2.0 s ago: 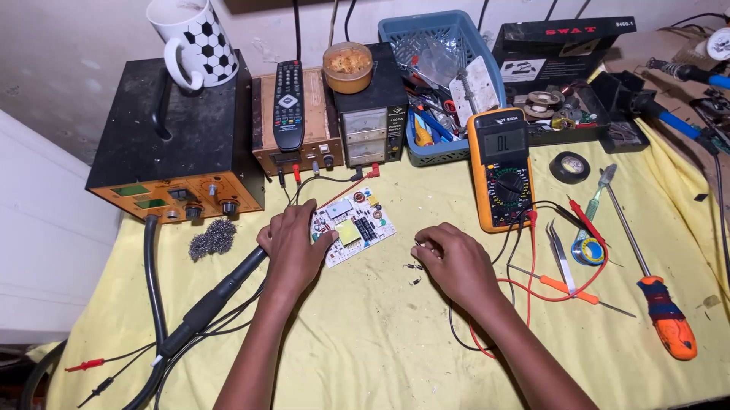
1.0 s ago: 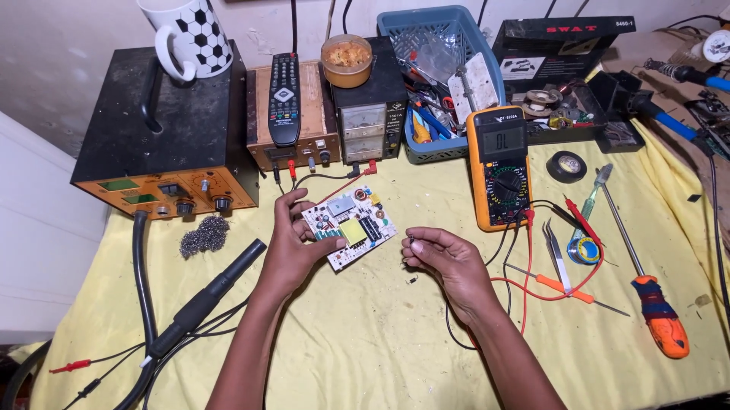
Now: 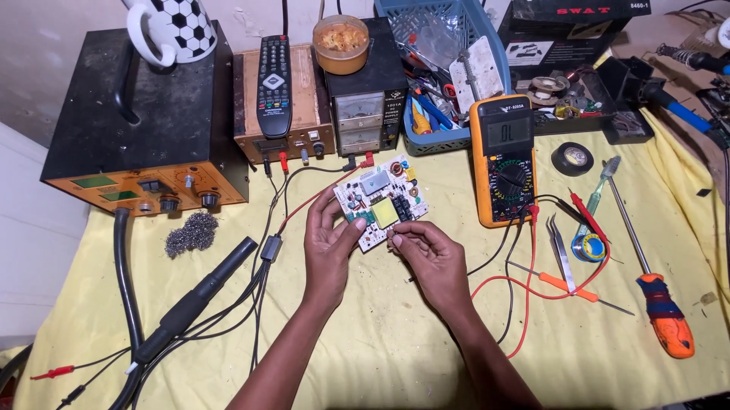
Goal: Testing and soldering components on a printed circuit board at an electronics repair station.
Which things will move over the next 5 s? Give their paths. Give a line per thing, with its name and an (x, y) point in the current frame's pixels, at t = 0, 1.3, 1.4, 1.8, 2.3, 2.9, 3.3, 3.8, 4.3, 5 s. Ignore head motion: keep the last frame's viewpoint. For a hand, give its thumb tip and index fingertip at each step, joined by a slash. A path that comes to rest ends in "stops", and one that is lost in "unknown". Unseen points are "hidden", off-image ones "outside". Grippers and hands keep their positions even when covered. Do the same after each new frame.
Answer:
right hand: (395, 239)/(394, 225) (388, 236)/(388, 225) (388, 236)/(387, 225) (385, 235)/(385, 226) (384, 232)/(380, 226) stops

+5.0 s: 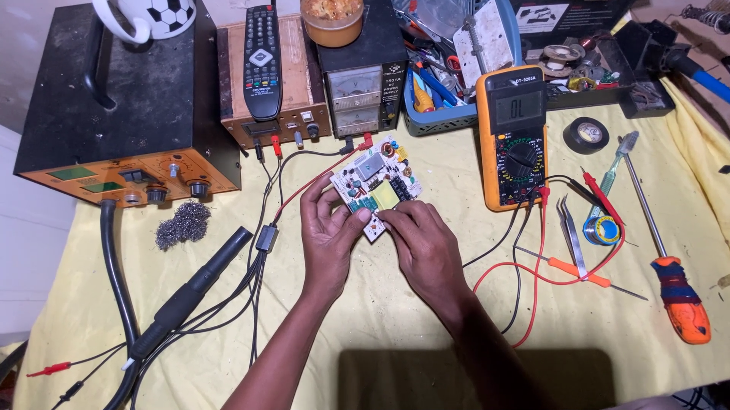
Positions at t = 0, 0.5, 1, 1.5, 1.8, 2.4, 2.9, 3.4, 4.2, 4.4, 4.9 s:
small black diode: hidden hidden hidden hidden hidden hidden hidden (418, 251) (416, 243) (409, 236) (384, 222)
left hand: (365, 211)/(327, 176) (367, 214)/(329, 178) (370, 214)/(331, 178) (373, 217)/(333, 179) (373, 217)/(335, 179) (375, 218)/(339, 180) (377, 221)/(343, 183) (371, 214)/(339, 181) (362, 209)/(331, 177) stops
right hand: (387, 222)/(378, 215) (392, 221)/(382, 216) (387, 225)/(387, 222) (390, 226)/(389, 227) (390, 226)/(390, 226) (393, 220)/(400, 223) (390, 219)/(397, 222) (433, 202)/(429, 203) (421, 251)/(420, 246) (416, 243)/(410, 233) (388, 229)/(379, 215)

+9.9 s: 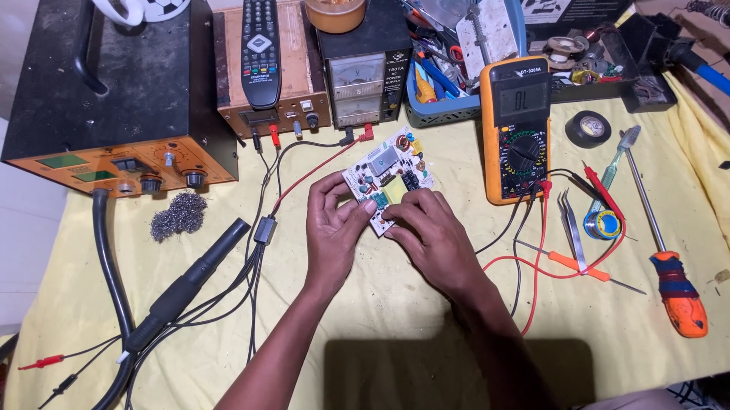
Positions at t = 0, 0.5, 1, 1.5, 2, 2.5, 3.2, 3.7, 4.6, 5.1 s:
small black diode: hidden hidden hidden hidden hidden (405, 246) (405, 246) (405, 246) (400, 247) (406, 215)
right hand: (386, 230)/(384, 216) (384, 229)/(385, 215) (393, 225)/(394, 222) (401, 219)/(399, 215) (391, 220)/(395, 217) (390, 218)/(394, 217) (389, 218)/(394, 218) (389, 214)/(396, 217) (405, 250)/(404, 247) (407, 224)/(407, 209)

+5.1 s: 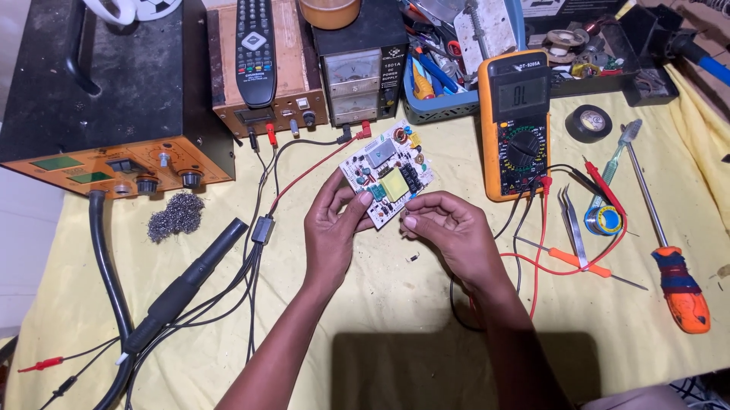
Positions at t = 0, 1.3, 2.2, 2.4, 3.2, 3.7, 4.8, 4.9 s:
small black diode: (405, 212) (393, 211) (390, 221) (389, 221) (387, 224) (395, 212) (382, 212) (382, 212)
right hand: (405, 221)/(405, 206) (397, 218)/(391, 201) (396, 231)/(384, 214) (396, 232)/(383, 216) (391, 234)/(382, 214) (395, 220)/(391, 199) (385, 213)/(382, 206) (385, 212)/(381, 207)

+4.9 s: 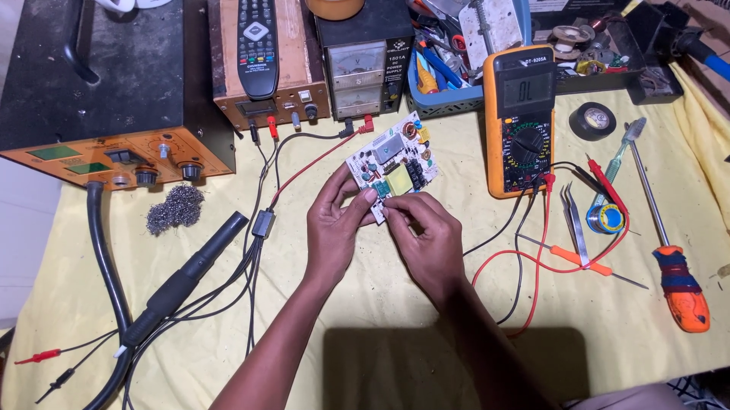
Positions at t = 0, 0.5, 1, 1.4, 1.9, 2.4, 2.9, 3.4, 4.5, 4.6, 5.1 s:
left hand: (371, 193)/(351, 157) (375, 196)/(349, 157) (374, 201)/(347, 171) (380, 199)/(348, 170) (381, 197)/(347, 170) (379, 196)/(347, 170) (380, 197)/(348, 170) (381, 199)/(347, 170) (384, 203)/(347, 172) (383, 203)/(348, 172) (378, 196)/(349, 169)
right hand: (388, 208)/(384, 203) (387, 207)/(380, 200) (385, 209)/(376, 203) (386, 209)/(380, 202) (403, 205)/(396, 199) (393, 216)/(387, 206) (394, 217)/(385, 208) (394, 217)/(384, 211) (410, 209)/(401, 203) (409, 210)/(401, 204) (393, 214)/(383, 206)

